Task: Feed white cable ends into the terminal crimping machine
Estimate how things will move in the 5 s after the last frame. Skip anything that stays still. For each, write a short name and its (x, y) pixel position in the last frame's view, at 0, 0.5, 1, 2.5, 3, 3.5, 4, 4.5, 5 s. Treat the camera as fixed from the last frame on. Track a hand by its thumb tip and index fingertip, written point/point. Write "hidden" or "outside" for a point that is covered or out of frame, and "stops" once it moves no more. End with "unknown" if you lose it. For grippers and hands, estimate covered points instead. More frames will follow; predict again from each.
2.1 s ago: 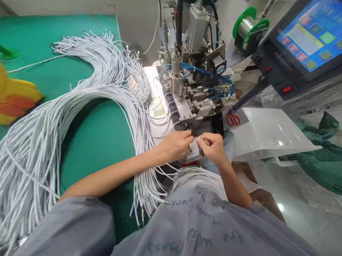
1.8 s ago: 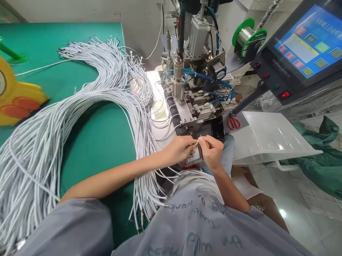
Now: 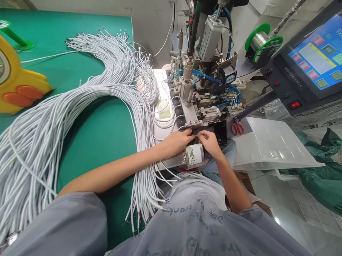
white cable: (193, 135) (193, 135) (191, 136) (180, 116) stops
white cable: hidden hidden hidden (200, 144) (199, 142) (198, 139) stops
left hand: (186, 139)/(192, 138) (187, 139)/(191, 139) (179, 141)/(180, 145) (197, 144)/(200, 148) (194, 142)/(198, 146) (192, 138)/(191, 142) (196, 142)/(197, 146) (194, 140)/(195, 143) (193, 141)/(195, 145)
right hand: (197, 135)/(197, 137) (196, 134)/(196, 137) (195, 132)/(198, 138) (202, 143)/(200, 144) (203, 140)/(201, 145) (201, 140)/(202, 149) (200, 137)/(197, 141) (202, 134)/(200, 136) (201, 136)/(199, 140)

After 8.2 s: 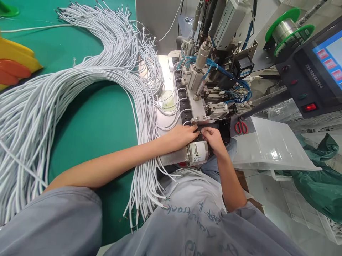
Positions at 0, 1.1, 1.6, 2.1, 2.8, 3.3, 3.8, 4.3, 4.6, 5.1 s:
white cable: (198, 132) (188, 123) stops
white cable: hidden hidden hidden hidden (193, 169) (221, 151) (215, 147) (216, 145) (213, 144) (209, 141)
left hand: (193, 135)/(196, 134) (182, 129)/(182, 128) (182, 129)/(183, 127) (183, 129)/(182, 128) (209, 149)/(203, 152) (210, 148)/(212, 154) (205, 146)/(205, 152) (206, 144)/(209, 150) (204, 143)/(207, 149) (196, 138)/(197, 142)

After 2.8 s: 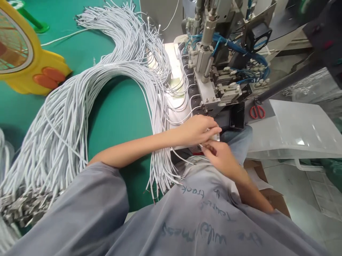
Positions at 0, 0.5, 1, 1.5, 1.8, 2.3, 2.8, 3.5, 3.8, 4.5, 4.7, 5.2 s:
white cable: (203, 145) (230, 124) (225, 123) (225, 120) (223, 120) (218, 118) (211, 114) (209, 114) (208, 114) (198, 107) (197, 105) (196, 104)
white cable: hidden hidden hidden hidden hidden hidden hidden hidden hidden (180, 156) (180, 156) (220, 128)
left hand: (219, 129)/(213, 134) (220, 127)/(223, 134) (215, 126)/(215, 133) (216, 124)/(220, 130) (214, 124)/(217, 130) (205, 120)/(207, 125) (199, 119)/(201, 120) (201, 120)/(206, 119) (201, 119)/(206, 118) (190, 115)/(191, 117) (190, 115)/(192, 115) (217, 131)/(217, 135)
right hand: (203, 147)/(202, 152) (232, 125)/(225, 125) (222, 126)/(218, 128) (222, 123)/(217, 125) (220, 121)/(216, 124) (218, 120)/(220, 130) (215, 115)/(211, 117) (211, 115)/(211, 117) (211, 114)/(211, 117) (212, 127)/(210, 134) (182, 157)/(181, 157) (223, 126)/(221, 128)

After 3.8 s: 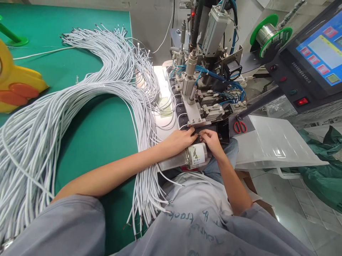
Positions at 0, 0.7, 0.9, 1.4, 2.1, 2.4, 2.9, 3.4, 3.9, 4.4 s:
white cable: (196, 134) (186, 128) (185, 127) (184, 126) (184, 126) (184, 126) (184, 126) hidden hidden hidden
white cable: hidden (168, 179) (169, 179) (207, 150) (205, 147) (207, 144) (207, 143) (204, 143) (200, 137) (200, 136)
left hand: (190, 138)/(194, 136) (178, 134)/(180, 136) (179, 134)/(181, 134) (205, 152)/(205, 155) (204, 147)/(204, 152) (202, 145)/(205, 149) (202, 144)/(205, 149) (198, 142)/(199, 146) (194, 137)/(194, 141) (196, 141)/(195, 144)
right hand: (199, 133)/(199, 135) (200, 147)/(198, 153) (171, 180)/(170, 179) (210, 147)/(209, 149) (206, 145)/(206, 147) (207, 143)/(204, 144) (206, 142)/(203, 144) (206, 140)/(204, 146) (203, 137)/(204, 147) (203, 135)/(200, 140)

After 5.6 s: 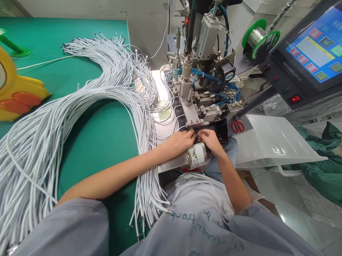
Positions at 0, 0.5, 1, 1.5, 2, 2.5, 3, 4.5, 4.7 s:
white cable: (195, 135) (186, 129) (184, 128) (183, 127) (183, 127) (183, 127) (183, 127) hidden hidden
white cable: hidden hidden (160, 177) (184, 167) (206, 141) (204, 141) (203, 139) (196, 135) (196, 135)
left hand: (189, 139)/(192, 137) (177, 137)/(179, 139) (176, 136)/(178, 136) (198, 146)/(193, 150) (200, 140)/(202, 145) (197, 141)/(203, 145) (198, 141)/(202, 145) (186, 138)/(194, 136) (187, 139)/(194, 136)
right hand: (196, 132)/(198, 136) (202, 142)/(200, 149) (159, 180)/(160, 187) (179, 169)/(178, 174) (211, 140)/(206, 139) (206, 139)/(202, 140) (206, 138)/(202, 142) (198, 135)/(197, 137) (200, 136)/(198, 138)

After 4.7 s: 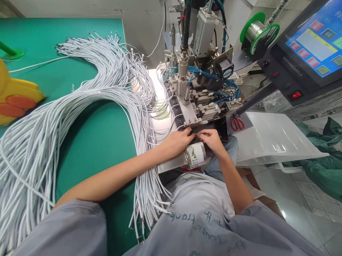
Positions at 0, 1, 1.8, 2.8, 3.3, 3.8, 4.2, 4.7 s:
white cable: (194, 134) (194, 135) (195, 135) (185, 129) (180, 128) stops
white cable: hidden hidden hidden hidden hidden (191, 166) (204, 140) (204, 140)
left hand: (186, 139)/(193, 135) (188, 139)/(192, 136) (188, 139)/(192, 136) (176, 137)/(178, 140) (195, 156)/(192, 159) (208, 161)/(209, 158) (199, 142)/(202, 144) (200, 143)/(202, 149)
right hand: (198, 135)/(197, 137) (197, 134)/(197, 136) (198, 132)/(197, 134) (204, 146)/(202, 155) unknown

